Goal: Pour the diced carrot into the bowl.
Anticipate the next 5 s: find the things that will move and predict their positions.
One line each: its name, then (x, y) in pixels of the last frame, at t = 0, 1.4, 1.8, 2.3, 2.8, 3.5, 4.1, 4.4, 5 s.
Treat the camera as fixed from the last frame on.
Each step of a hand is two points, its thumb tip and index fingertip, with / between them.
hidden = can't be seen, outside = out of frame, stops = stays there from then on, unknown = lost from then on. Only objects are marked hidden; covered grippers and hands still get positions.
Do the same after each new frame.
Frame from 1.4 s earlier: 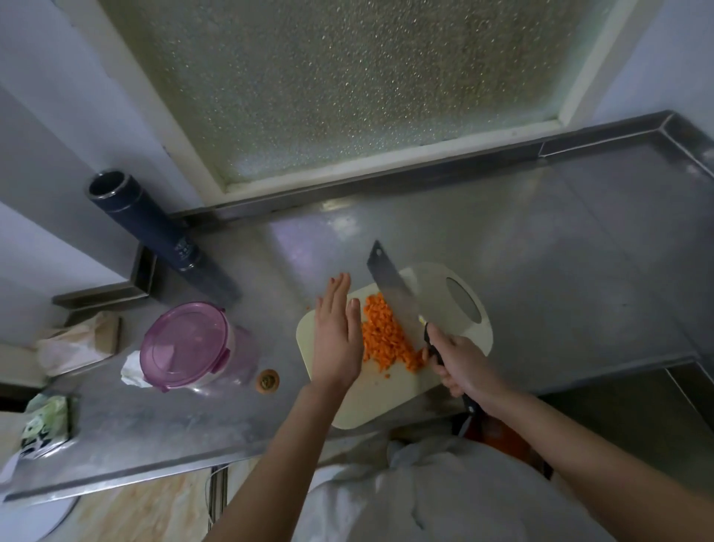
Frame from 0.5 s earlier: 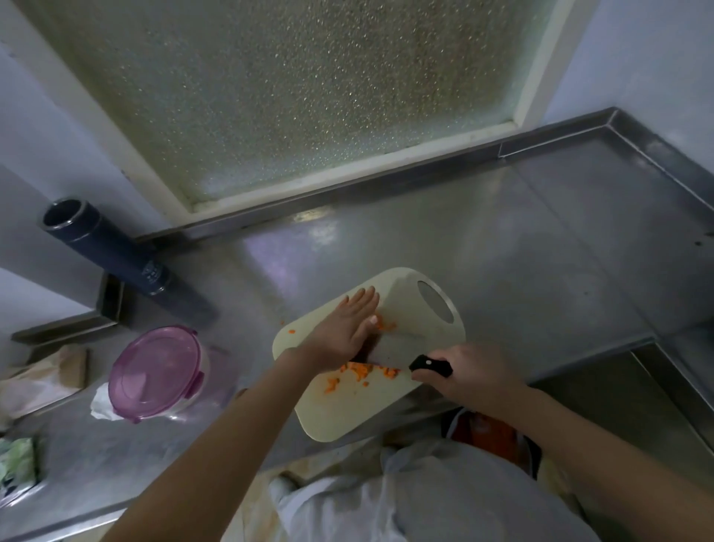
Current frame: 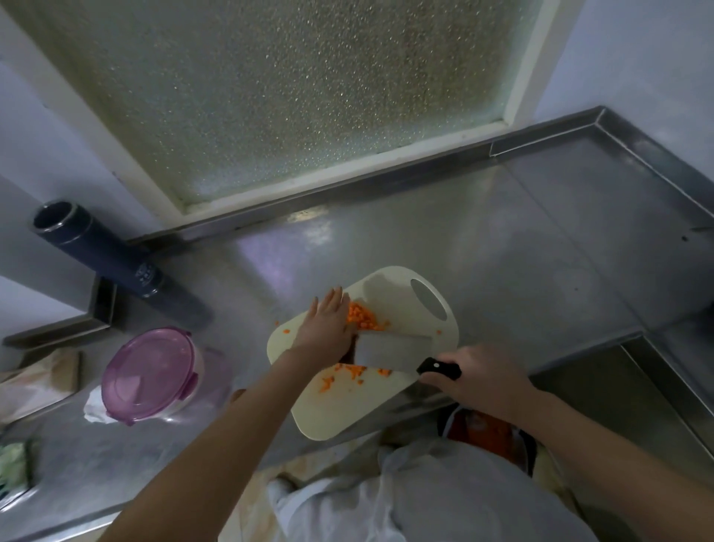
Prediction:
cleaver with black handle: (407, 355) (452, 314) (447, 316) (446, 314) (484, 293) (460, 290) (460, 283) (476, 295) (478, 297)
diced carrot: (355, 330) (363, 338) (356, 331) (367, 333) (363, 332) (363, 332) (366, 337) (362, 335) (370, 333)
left hand: (357, 318)/(346, 289) (379, 328)/(367, 305) (417, 293)/(409, 261) (389, 298)/(381, 283) (391, 337)/(391, 318) (419, 289)/(401, 286) (375, 301)/(370, 298) (385, 319)/(382, 309) (367, 322)/(369, 308)
right hand: (418, 366)/(438, 383) (471, 319)/(462, 352) (465, 321)/(465, 355) (462, 315)/(464, 346) (481, 305)/(485, 323) (470, 317)/(476, 308) (468, 311)/(473, 307) (486, 315)/(493, 310) (421, 344)/(422, 314)

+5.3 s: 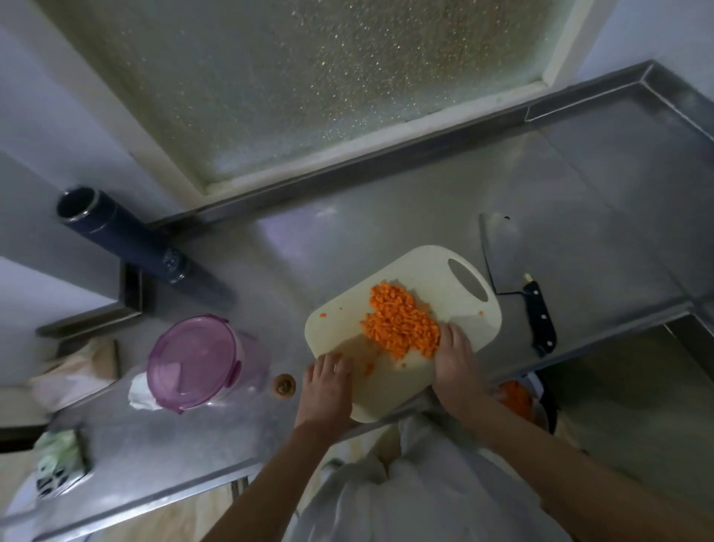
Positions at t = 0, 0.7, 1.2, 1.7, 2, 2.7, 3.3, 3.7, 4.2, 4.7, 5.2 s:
purple container lid: (192, 362) (194, 362) (222, 391) (230, 399) (226, 400) (225, 424) (220, 426) (221, 428) (203, 430) (237, 325) (245, 311)
clear plastic bowl: (220, 373) (211, 369) (239, 394) (246, 399) (244, 399) (244, 421) (244, 421) (244, 422) (231, 422) (236, 400) (235, 403)
left hand: (348, 408)/(349, 374) (161, 372)/(157, 357) (165, 385)/(177, 389) (182, 374)/(208, 386) (183, 372)/(194, 393) (231, 371)/(229, 386) (216, 379)/(201, 396) (214, 383)/(206, 396) (181, 376)/(193, 386) (199, 386)/(202, 373) (200, 382)/(199, 366)
right hand: (443, 352)/(445, 320) (243, 363)/(247, 376) (266, 352)/(271, 378) (260, 352)/(272, 374) (260, 353)/(272, 377) (231, 361)/(255, 366) (270, 382)/(274, 412) (268, 383)/(276, 401) (270, 382)/(278, 391) (304, 297)/(300, 308) (288, 305)/(298, 295)

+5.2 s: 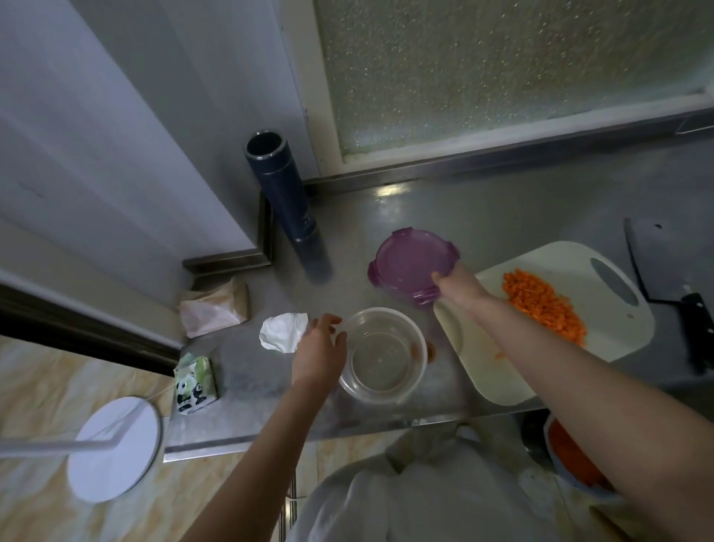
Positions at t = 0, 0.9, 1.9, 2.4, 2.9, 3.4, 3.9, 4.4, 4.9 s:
pale plastic cutting board: (542, 321) (541, 325) (523, 281) (429, 264) (363, 281) (344, 276) (370, 259) (439, 238) (471, 229)
diced carrot: (542, 306) (538, 312) (524, 269) (424, 253) (353, 274) (339, 270) (366, 254) (433, 233) (455, 223)
purple container lid: (413, 265) (429, 252) stops
clear plastic bowl: (379, 355) (381, 363) (381, 363) (381, 363) (381, 363) (381, 368) (448, 338) (516, 311) (516, 311)
left hand: (342, 330)/(338, 316) (465, 302)/(454, 275) (447, 258)/(456, 272) (353, 263)/(370, 271) (292, 295)/(307, 296) (274, 299)/(286, 308) (297, 280)/(312, 286) (366, 256)/(380, 265) (398, 239)/(395, 220)
right hand: (433, 273)/(437, 266) (565, 378)/(569, 378) (592, 321)/(579, 319) (470, 236)/(487, 200) (380, 287)/(381, 258) (424, 356)/(433, 356) (490, 341)/(482, 343) (547, 283)/(555, 260) (474, 234)/(475, 198)

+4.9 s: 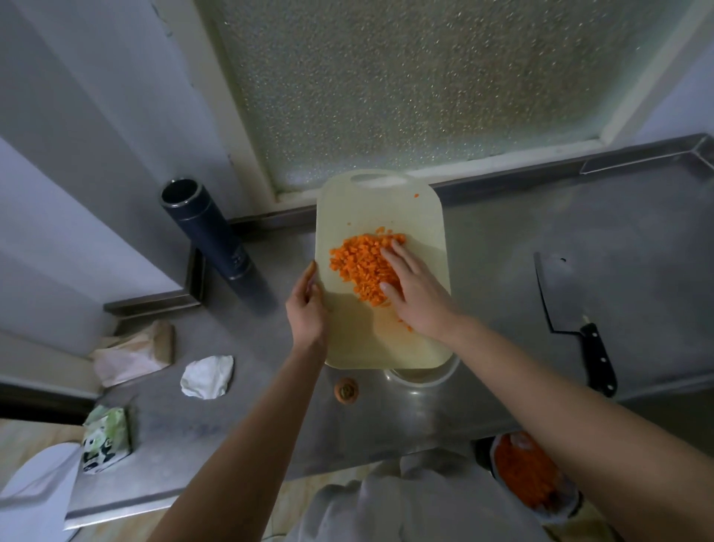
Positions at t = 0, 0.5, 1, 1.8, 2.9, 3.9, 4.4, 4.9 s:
pale plastic cutting board: (384, 270) (382, 267) (377, 263) (369, 261) (393, 263) (412, 278) (417, 281) (416, 281)
diced carrot: (369, 265) (378, 271) (373, 267) (368, 268) (387, 271) (395, 293) (399, 296) (402, 298)
left hand: (312, 283)/(311, 263) (312, 281)/(310, 263) (310, 277)/(306, 260) (305, 278)/(300, 263) (323, 275)/(320, 258) (335, 278)/(339, 260) (340, 277)/(344, 258) (341, 278)/(346, 260)
right hand: (380, 279)/(382, 243) (410, 278)/(407, 248) (399, 299)/(402, 266) (408, 312)/(413, 281) (408, 236)/(402, 219) (402, 265)/(394, 233) (395, 240)/(388, 209) (400, 250)/(386, 224)

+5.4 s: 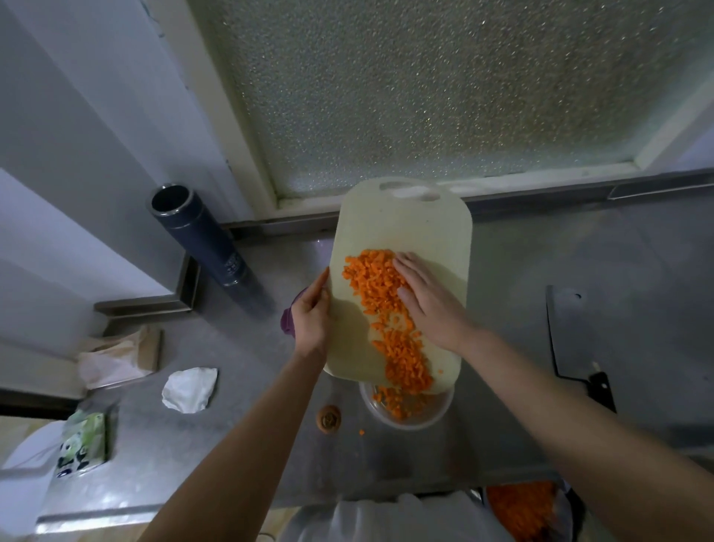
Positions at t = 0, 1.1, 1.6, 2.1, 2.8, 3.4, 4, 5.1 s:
pale plastic cutting board: (398, 284) (381, 275) (396, 274) (390, 274) (392, 273) (387, 274) (392, 271) (403, 275)
diced carrot: (386, 307) (366, 305) (371, 299) (371, 311) (369, 291) (385, 338) (382, 358) (396, 372)
left hand: (325, 290)/(325, 272) (310, 290)/(308, 270) (322, 291)/(319, 271) (318, 291)/(314, 271) (321, 291)/(317, 271) (316, 292)/(312, 273) (322, 288)/(318, 269) (328, 292)/(328, 269)
right hand: (396, 285)/(393, 256) (389, 371)/(387, 335) (357, 304)/(378, 257) (388, 342)/(386, 313) (355, 337)/(351, 301) (400, 324)/(398, 297) (369, 328)/(365, 297) (380, 341)/(362, 322)

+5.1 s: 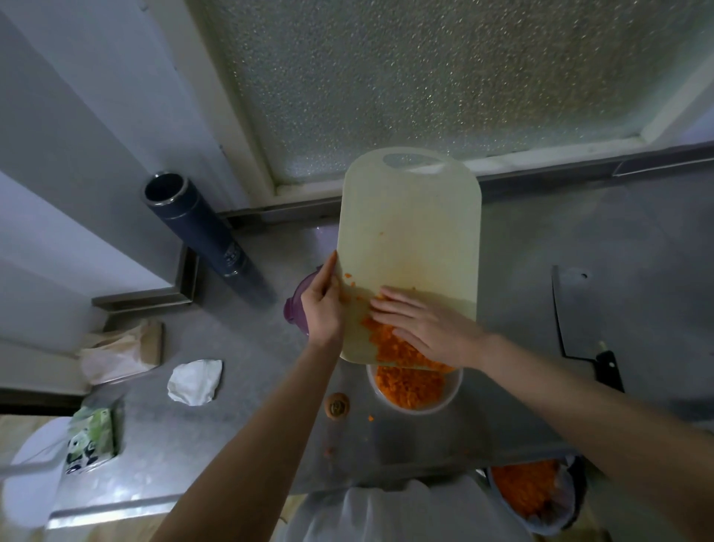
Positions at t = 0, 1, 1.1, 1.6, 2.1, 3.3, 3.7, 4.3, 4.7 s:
pale plastic cutting board: (408, 259) (417, 277) (416, 276) (423, 277) (424, 273) (402, 255) (391, 248) (398, 237) (401, 243)
diced carrot: (405, 358) (406, 355) (404, 355) (407, 366) (409, 369) (407, 367) (400, 375) (400, 387) (403, 385)
left hand: (332, 279)/(331, 256) (335, 285)/(337, 264) (334, 285)/(336, 264) (340, 284)/(345, 262) (340, 280)/(347, 258) (325, 276)/(324, 252) (319, 276)/(317, 252) (323, 272)/(321, 247) (327, 273)/(325, 248)
right hand: (388, 328)/(368, 309) (409, 265)/(414, 227) (388, 312)/(374, 272) (378, 323)/(356, 283) (372, 328)/(348, 295) (403, 300)/(402, 262) (398, 369)/(383, 325) (383, 343)/(386, 301) (411, 378)/(395, 336)

